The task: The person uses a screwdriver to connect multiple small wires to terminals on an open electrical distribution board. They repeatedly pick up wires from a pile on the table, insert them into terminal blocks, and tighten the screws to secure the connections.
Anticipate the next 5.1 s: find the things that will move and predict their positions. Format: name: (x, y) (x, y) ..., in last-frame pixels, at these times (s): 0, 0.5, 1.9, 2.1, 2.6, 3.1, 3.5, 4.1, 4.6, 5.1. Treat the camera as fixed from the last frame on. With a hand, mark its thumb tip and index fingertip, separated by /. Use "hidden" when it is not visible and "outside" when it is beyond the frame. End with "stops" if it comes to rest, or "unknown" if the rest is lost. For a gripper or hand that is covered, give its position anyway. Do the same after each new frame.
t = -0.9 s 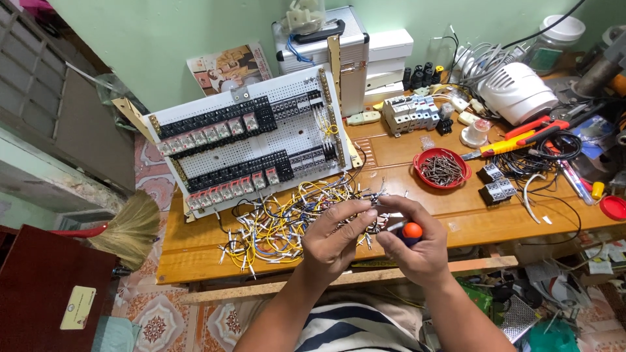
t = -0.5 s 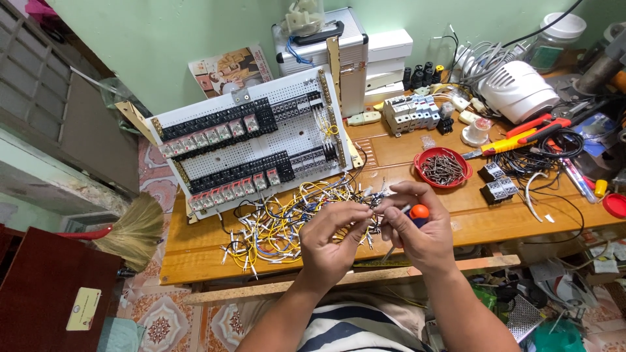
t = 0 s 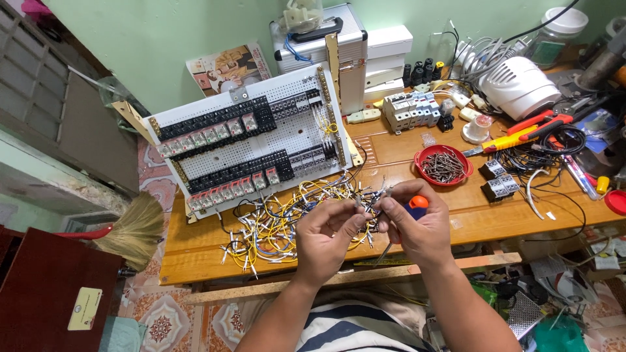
blue and orange screwdriver: (413, 211) (400, 219) (325, 104) (323, 102) (322, 109) (323, 109) (326, 118) (345, 93) (349, 86) hidden
short black wire with white ends: (372, 203) (361, 209) (316, 129) (317, 128) (314, 132) (314, 132) (303, 141) hidden hidden hidden
left hand: (365, 218)/(360, 202) (366, 218)/(358, 207) (316, 142)/(316, 140) (319, 143)/(319, 140) (316, 145)/(316, 145) (317, 147)/(314, 145) (311, 140)/(311, 133) (317, 143)/(313, 143) stops
right hand: (386, 198)/(393, 193) (366, 213)/(358, 203) (305, 110)/(308, 113) (302, 111)/(305, 113) (308, 112)/(311, 114) (306, 112)/(311, 114) (307, 132)/(311, 129) (300, 106)/(300, 99) (302, 105)/(309, 104) (311, 115)/(313, 95)

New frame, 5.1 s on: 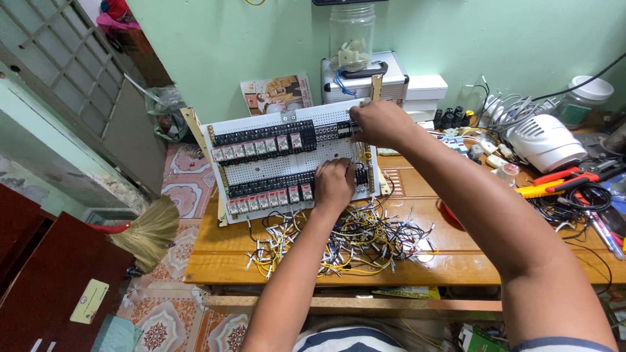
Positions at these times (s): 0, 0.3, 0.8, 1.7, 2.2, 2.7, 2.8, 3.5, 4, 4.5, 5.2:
blue and orange screwdriver: hidden hidden hidden (377, 128) (381, 152) (415, 133) (411, 126) (394, 123) (391, 123) (370, 129) (363, 131)
short black wire with white ends: hidden hidden hidden (340, 164) (354, 150) (356, 156) (356, 155) (352, 152) (350, 148) (349, 143) (348, 142)
left hand: (356, 166)/(351, 166) (356, 167)/(351, 166) (355, 167)/(352, 167) (350, 155)/(349, 160) (351, 148)/(348, 147) (349, 150)/(351, 153) (347, 150)/(349, 154) (343, 148)/(344, 149) (349, 146)/(350, 151) stops
right hand: (355, 139)/(358, 122) (353, 140)/(357, 121) (353, 141)/(355, 122) (358, 131)/(360, 120) (364, 154)/(361, 143) (395, 140)/(394, 128) (393, 125)/(389, 118) (387, 118)/(386, 116) (383, 121)/(382, 118) (361, 128)/(360, 123) (356, 133)/(353, 122)

